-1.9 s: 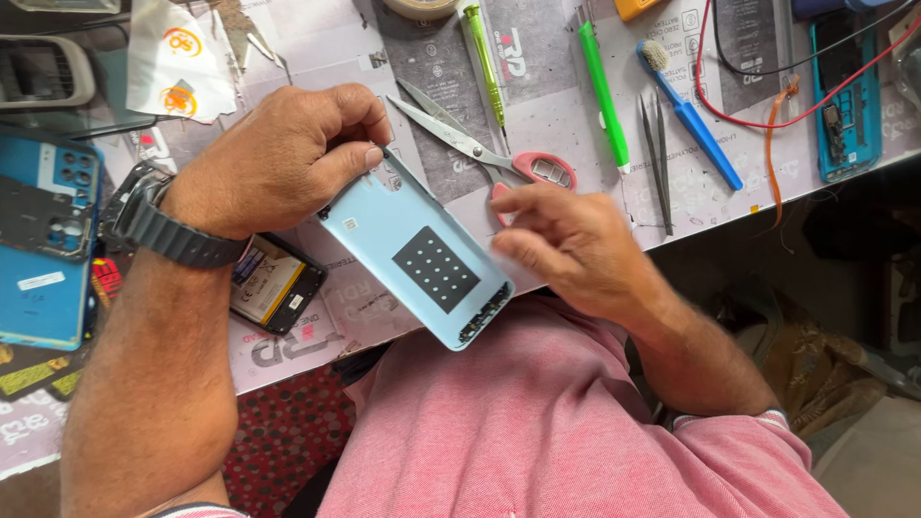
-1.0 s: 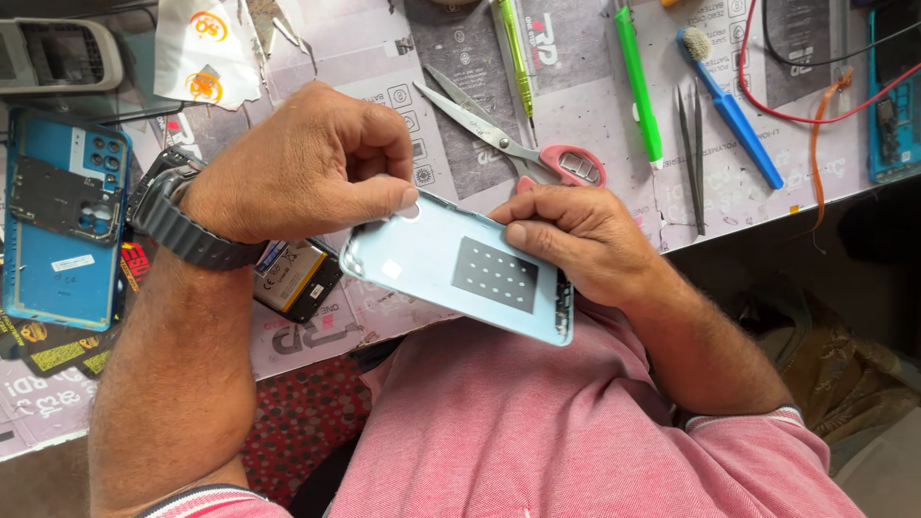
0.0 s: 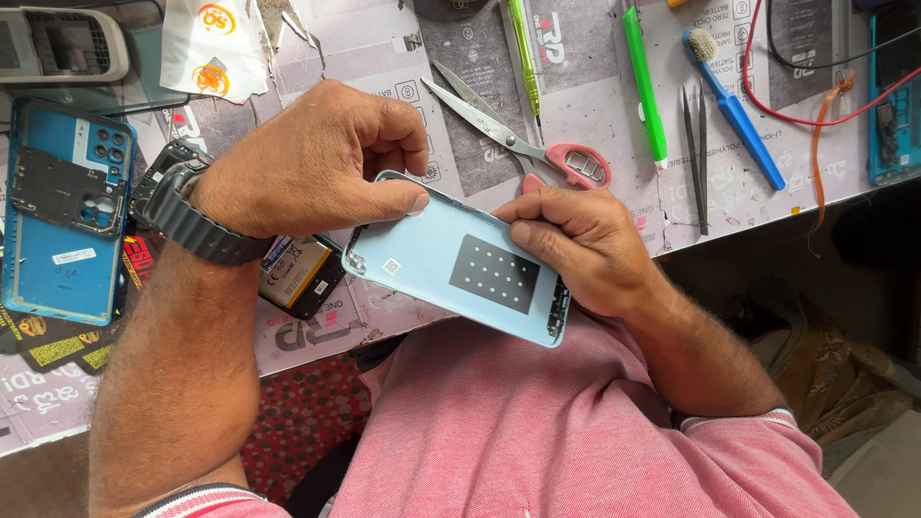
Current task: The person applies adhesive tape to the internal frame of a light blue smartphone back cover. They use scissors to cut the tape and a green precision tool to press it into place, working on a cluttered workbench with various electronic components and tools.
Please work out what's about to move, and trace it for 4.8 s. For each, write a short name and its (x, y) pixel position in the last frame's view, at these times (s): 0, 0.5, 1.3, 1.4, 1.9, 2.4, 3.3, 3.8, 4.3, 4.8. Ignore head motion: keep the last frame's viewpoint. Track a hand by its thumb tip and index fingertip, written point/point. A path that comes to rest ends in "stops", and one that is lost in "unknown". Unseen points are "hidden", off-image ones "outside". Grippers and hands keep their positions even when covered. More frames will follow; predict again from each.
light blue phone back cover: (458, 260) (448, 253) (454, 253) (455, 253) (461, 249) (462, 250) (462, 247) (433, 238) (436, 226) (437, 219)
left hand: (417, 201)/(410, 181) (424, 186)/(422, 168) (438, 194)/(448, 179) (439, 195)/(448, 178) (426, 162)/(447, 141) (425, 177)/(440, 163) (413, 149)/(428, 161) (397, 143)/(397, 148) (405, 123)/(408, 114) (411, 120)/(409, 104)
right hand: (516, 232)/(494, 222) (512, 231)/(491, 218) (509, 222)/(484, 214) (509, 222)/(485, 212) (514, 221)/(490, 212) (517, 225)/(492, 216) (516, 226)/(491, 220) (492, 223)/(495, 213) (659, 125)/(677, 106) outside

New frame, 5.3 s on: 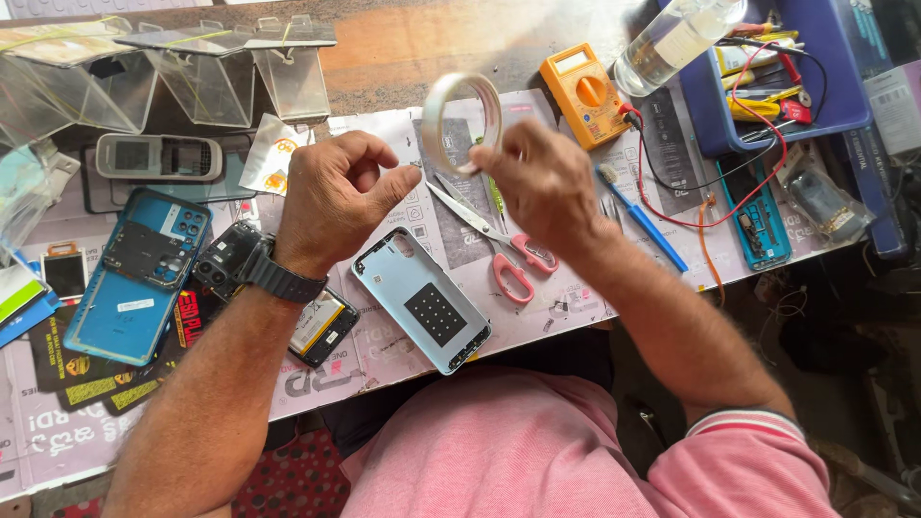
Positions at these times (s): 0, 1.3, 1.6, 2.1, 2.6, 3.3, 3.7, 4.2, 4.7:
roll of adhesive tape: (462, 124) (457, 154) (466, 177) (444, 181) (465, 212) (464, 200) stops
left hand: (416, 176)/(393, 171) (415, 183)/(410, 153) (413, 188)/(401, 156) (435, 223)/(431, 205) (419, 215)/(416, 181) (413, 207)/(410, 199) (406, 204)/(404, 209) (415, 201)/(417, 210) (412, 193)/(418, 200)
right hand: (477, 159)/(475, 154) (502, 186)/(500, 144) (479, 233)/(494, 200) (422, 227)/(433, 212) (473, 240)/(483, 197) (472, 237)/(470, 205) (471, 246)/(466, 217) (476, 243)/(483, 201) (475, 234)/(478, 188)

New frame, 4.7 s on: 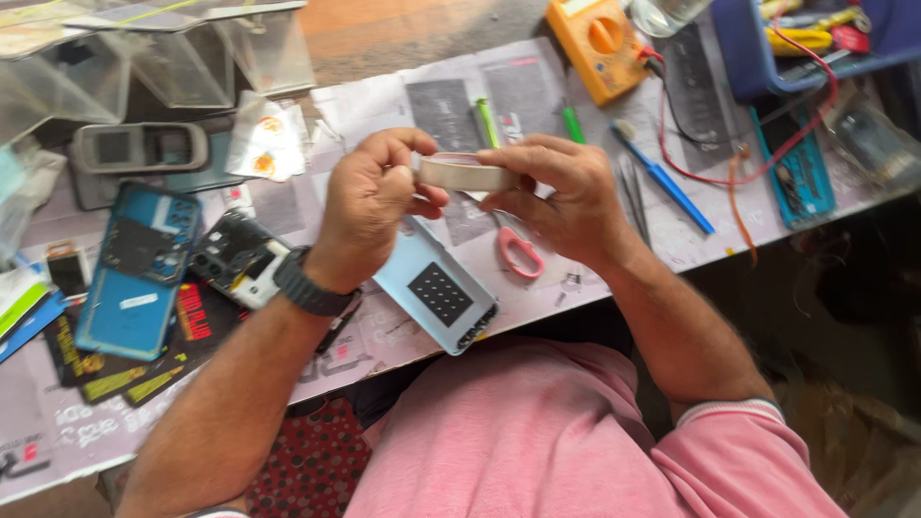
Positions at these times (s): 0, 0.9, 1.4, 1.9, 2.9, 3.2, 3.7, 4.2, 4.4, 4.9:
roll of adhesive tape: (468, 173) (437, 145) (417, 126) (431, 94) (465, 118) (465, 116) (419, 85) (394, 122) (392, 126) hidden
pink-handled scissors: (502, 223) (502, 223) (519, 197) (499, 243) (455, 213) (468, 223) (518, 261) (503, 267) (497, 256) (497, 256)
left hand: (409, 165)/(415, 172) (375, 147)/(386, 156) (352, 131)/(361, 146) (367, 108)/(384, 106) (408, 134)/(423, 144) (404, 130)/(421, 128) (353, 116)/(367, 105) (352, 125)/(366, 126) (357, 124)/(371, 117) (344, 119)/(358, 118)
right hand: (477, 205)/(475, 155) (587, 222)/(602, 199) (552, 217)/(549, 199) (521, 266)/(495, 251) (472, 240)/(455, 227) (490, 255)/(466, 240) (526, 310)/(543, 266) (532, 308)/(529, 278) (488, 264)/(493, 249) (486, 230)/(474, 229)

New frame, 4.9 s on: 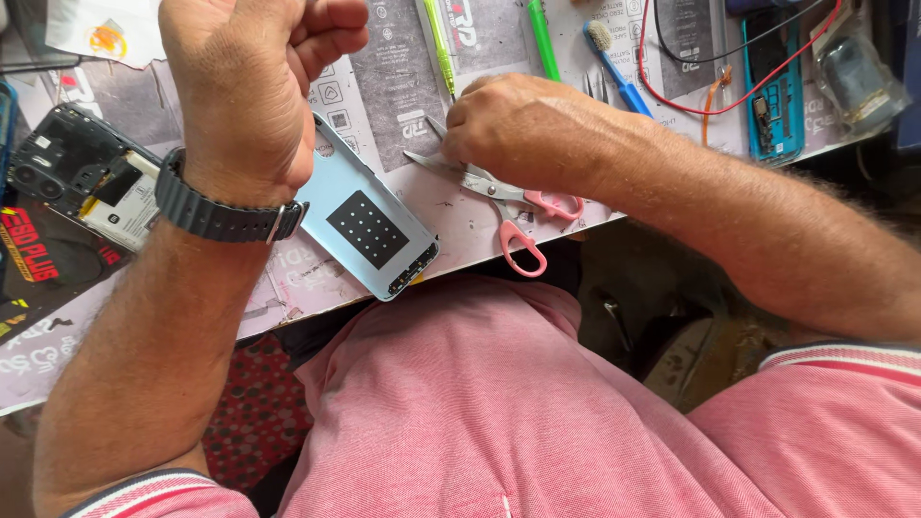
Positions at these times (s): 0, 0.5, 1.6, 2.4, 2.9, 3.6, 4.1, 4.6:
roll of adhesive tape: hidden hidden (336, 1) hidden hidden outside outside outside
pink-handled scissors: (497, 190) (497, 190) (497, 190) (497, 190) (508, 197) (424, 169) (404, 146) (391, 108)
left hand: outside outside outside outside outside outside outside (313, 3)/(331, 17)
right hand: (482, 158)/(468, 156) (475, 156)/(469, 152) (488, 151)/(479, 145) (615, 297)/(601, 288) (525, 240)/(544, 229) (484, 235)/(446, 210) (445, 205)/(423, 177) (434, 152)/(412, 147)

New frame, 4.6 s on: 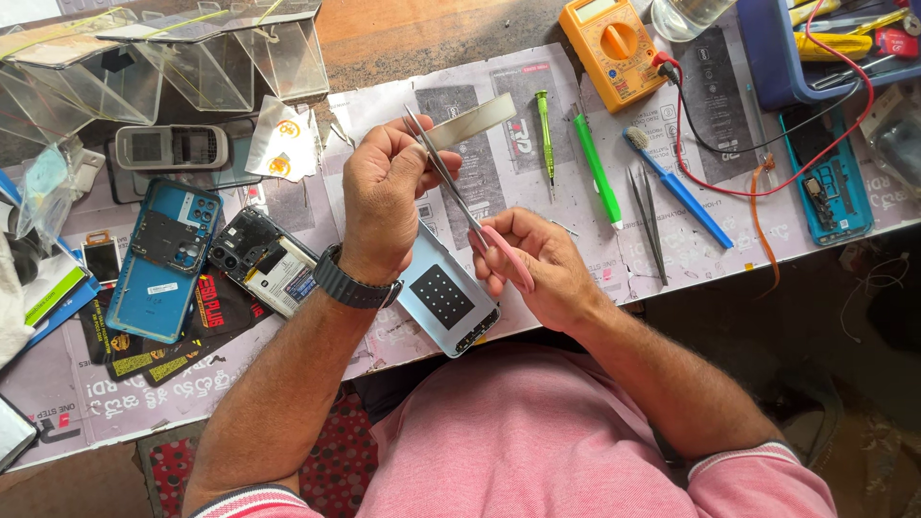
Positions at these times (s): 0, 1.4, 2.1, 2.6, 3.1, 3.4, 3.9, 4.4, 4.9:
light blue phone back cover: (433, 285) (433, 285) (433, 285) (433, 285) (433, 285) (433, 285) (433, 285) (433, 285) (424, 307)
roll of adhesive tape: (471, 122) (468, 126) (459, 96) (453, 115) (425, 171) stops
pink-handled scissors: (466, 210) (455, 203) (591, 168) (599, 161) (598, 183) stops
small cut piece of tape: hidden hidden hidden hidden hidden (511, 257) (498, 267) (481, 252) hidden
left hand: (416, 144)/(427, 152) (416, 151)/(431, 141) (419, 126)/(425, 133) (417, 134)/(421, 149) (439, 194)/(441, 210) (486, 258)/(494, 256) (487, 266)/(501, 260) (461, 246)/(471, 245) (365, 235)/(350, 230)
right hand: (497, 240)/(480, 236) (477, 243)/(469, 233) (593, 202)/(618, 204) (596, 206)/(606, 192) (550, 240)/(560, 227) (519, 259)/(524, 241) (502, 270)/(506, 258) (487, 269)/(496, 259) (462, 298)/(454, 264)

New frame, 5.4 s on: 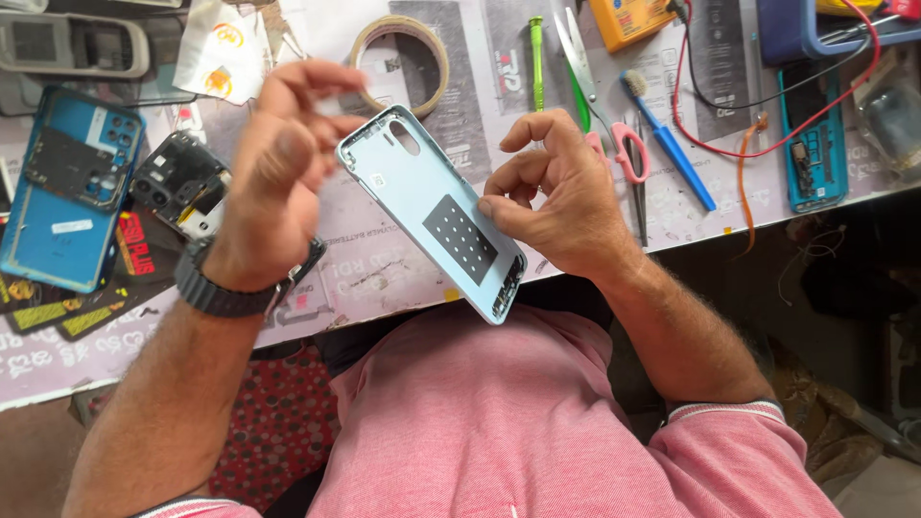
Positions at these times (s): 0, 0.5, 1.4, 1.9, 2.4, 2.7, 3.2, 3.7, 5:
light blue phone back cover: (432, 214) (444, 204) (438, 207) (437, 217) (437, 219) (439, 219) (449, 231) stops
left hand: (297, 135)/(337, 77) (395, 160)/(421, 82) (419, 177)/(430, 116) (418, 175)/(433, 123) (415, 177)/(434, 127) (420, 181)/(435, 129) (429, 187)/(441, 131) (429, 191)/(440, 134) (438, 197)/(441, 135)
right hand: (487, 202)/(509, 145) (499, 209)/(511, 155) (487, 209)/(490, 208) (490, 193)/(490, 197) (481, 208)/(486, 212) (476, 218)/(484, 216) (476, 222)/(484, 217) stops

